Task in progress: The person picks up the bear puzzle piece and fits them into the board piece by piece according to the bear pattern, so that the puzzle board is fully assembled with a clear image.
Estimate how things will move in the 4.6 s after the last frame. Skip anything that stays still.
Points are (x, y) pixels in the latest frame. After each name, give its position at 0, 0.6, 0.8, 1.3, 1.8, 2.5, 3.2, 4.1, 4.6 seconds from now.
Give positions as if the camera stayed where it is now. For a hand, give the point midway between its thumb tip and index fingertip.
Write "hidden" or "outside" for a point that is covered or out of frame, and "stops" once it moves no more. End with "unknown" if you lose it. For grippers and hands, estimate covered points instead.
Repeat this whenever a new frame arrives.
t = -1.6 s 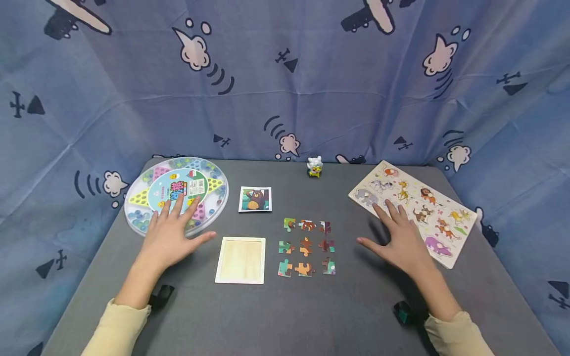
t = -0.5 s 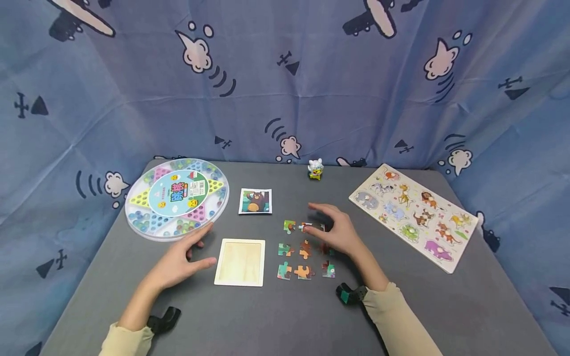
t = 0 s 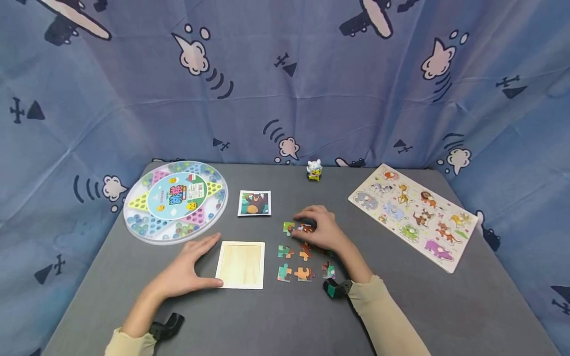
lime green corner puzzle piece: (289, 227) (288, 227) (288, 227) (289, 226) (291, 220) (282, 209) (247, 216) (232, 240) (232, 243)
right hand: (303, 225) (301, 229) (301, 228) (301, 226) (304, 221) (295, 210) (259, 217) (245, 240) (244, 243)

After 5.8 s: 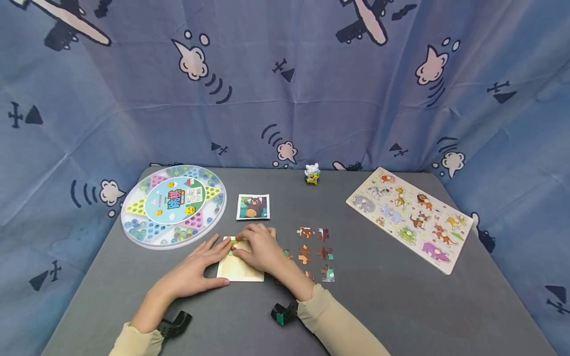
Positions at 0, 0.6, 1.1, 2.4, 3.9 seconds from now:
brown bear face puzzle piece: (305, 232) (305, 232) (305, 232) (306, 232) (311, 218)
right hand: (244, 245) (269, 219) (312, 215) (319, 232) (323, 220)

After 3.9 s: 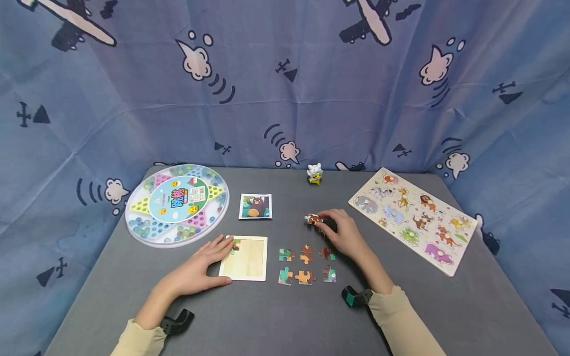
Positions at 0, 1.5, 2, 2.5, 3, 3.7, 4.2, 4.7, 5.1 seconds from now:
brown bear face puzzle piece: (313, 219) (249, 242) stops
right hand: (325, 220) (260, 242) (258, 246) (258, 246) (258, 246) (258, 245) (263, 238) (308, 220) (335, 225)

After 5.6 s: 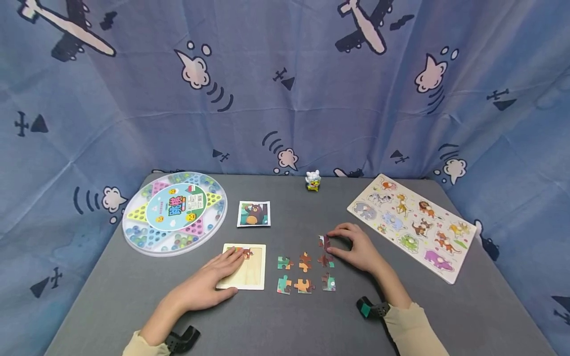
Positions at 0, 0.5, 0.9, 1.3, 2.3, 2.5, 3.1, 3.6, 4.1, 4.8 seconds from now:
dark purple corner puzzle piece: (325, 240) (326, 241) (325, 240) (325, 239) (299, 220) (291, 222) (275, 231) (261, 244) (258, 252) (258, 253)
right hand: (337, 241) (337, 241) (338, 240) (338, 239) (311, 222) (303, 223) (287, 231) (272, 244) (268, 251) (268, 253)

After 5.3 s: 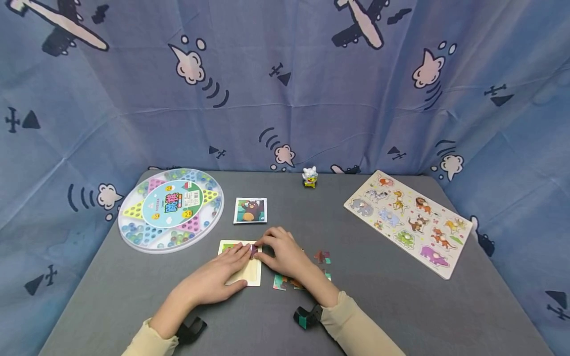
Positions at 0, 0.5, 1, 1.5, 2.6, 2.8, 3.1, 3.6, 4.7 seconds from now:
left hand: (260, 265) (258, 263) (255, 260) (243, 259) (238, 262) unknown
right hand: (264, 250) (263, 249) (263, 249) (263, 249) (296, 239) (296, 250) (289, 260) stops

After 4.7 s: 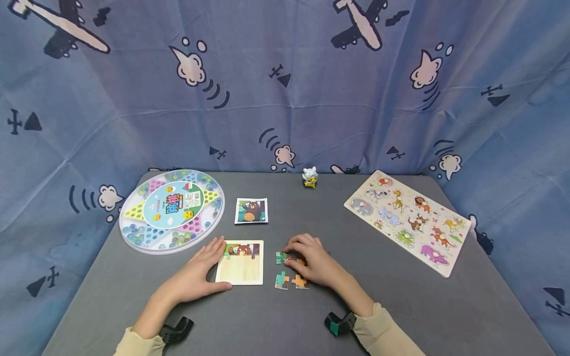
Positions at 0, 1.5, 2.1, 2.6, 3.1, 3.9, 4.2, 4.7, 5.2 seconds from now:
teal green edge puzzle piece: (282, 258) (230, 250) (230, 261) (230, 260) stops
right hand: (293, 258) (242, 249) (240, 259) (240, 259) (241, 260) (241, 258) (244, 254) (291, 224) (322, 240)

